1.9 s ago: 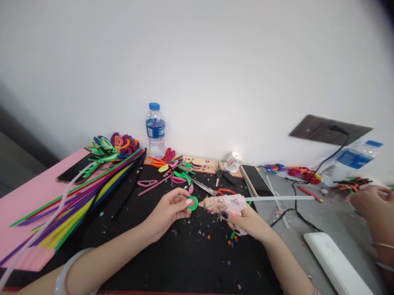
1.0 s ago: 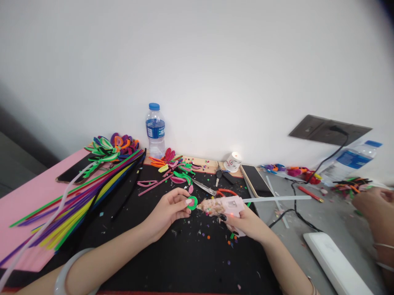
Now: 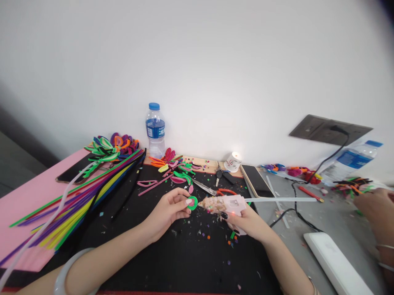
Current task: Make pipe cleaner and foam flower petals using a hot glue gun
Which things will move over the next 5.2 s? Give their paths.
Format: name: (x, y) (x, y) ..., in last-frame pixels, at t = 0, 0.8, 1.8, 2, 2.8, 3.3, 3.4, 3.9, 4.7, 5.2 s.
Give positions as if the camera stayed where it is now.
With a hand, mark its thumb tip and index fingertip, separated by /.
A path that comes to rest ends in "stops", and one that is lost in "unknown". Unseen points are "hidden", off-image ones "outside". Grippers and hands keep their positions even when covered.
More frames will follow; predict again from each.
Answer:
pink hot glue gun: (227, 205) (226, 206) (227, 205) (227, 205) (225, 207) (227, 206) (227, 206) (232, 201) (285, 181) (292, 193)
right hand: (222, 216)/(219, 211) (221, 217)/(217, 211) (223, 215)/(219, 208) (222, 215)/(218, 209) (221, 218)/(217, 213) (221, 216)/(217, 208) (221, 216)/(217, 209) (224, 210)/(223, 206) (278, 187)/(281, 187) (291, 202)/(293, 200)

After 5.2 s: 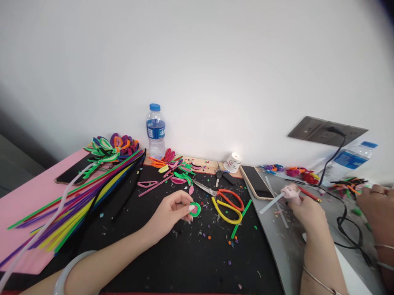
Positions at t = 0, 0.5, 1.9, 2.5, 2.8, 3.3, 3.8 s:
green and pink coiled petal: (195, 210) (195, 211) (197, 225) (196, 220) (195, 212) (195, 207) (195, 208)
pink pipe cleaner: (155, 187) (155, 187) (168, 194) (192, 159) (218, 194) (213, 194) (210, 200)
left hand: (195, 207)/(192, 205) (196, 208)/(192, 206) (197, 222)/(193, 222) (197, 218)/(192, 219) (196, 210)/(190, 211) (194, 206)/(190, 209) (194, 206)/(191, 210)
right hand: (290, 202)/(292, 200) (294, 195)/(295, 192) (170, 186)/(165, 191) (191, 157)/(186, 151) (212, 174)/(202, 171) (217, 198)/(205, 187) (214, 201)/(204, 200)

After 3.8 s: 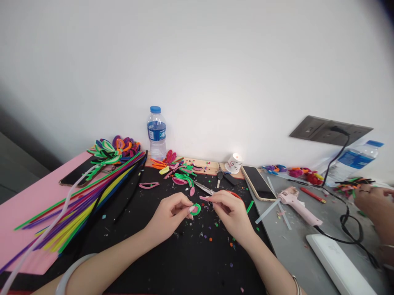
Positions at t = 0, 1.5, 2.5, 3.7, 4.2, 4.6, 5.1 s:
pink pipe cleaner: (211, 201) (205, 205) (206, 207) (206, 232) (198, 240) (192, 242) (188, 243)
right hand: (214, 202)/(204, 201) (213, 205)/(201, 206) (210, 207)/(200, 206) (202, 214)/(201, 219) (198, 216)/(201, 220) (196, 217)/(201, 218) (195, 219)/(199, 218)

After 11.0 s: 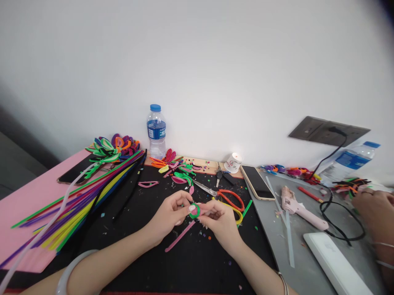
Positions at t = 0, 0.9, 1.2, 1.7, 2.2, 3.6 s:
left hand: (195, 206)/(192, 203) (198, 208)/(193, 206) (197, 208)/(192, 205) (196, 208)/(191, 205) (196, 208)/(192, 205) (200, 218)/(198, 206)

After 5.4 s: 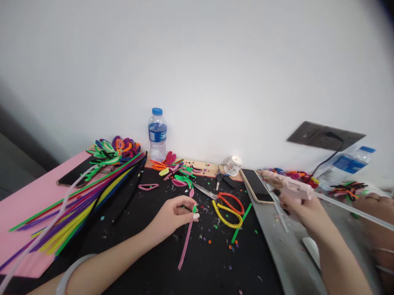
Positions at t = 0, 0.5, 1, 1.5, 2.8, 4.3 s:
pink hot glue gun: (291, 188) (230, 206) (227, 209) (226, 210) (227, 207) (285, 203)
right hand: (279, 193)/(277, 193) (225, 216)/(222, 211) (221, 220)/(215, 216) (221, 219)/(220, 219) (221, 216)/(221, 214) (286, 204)/(293, 202)

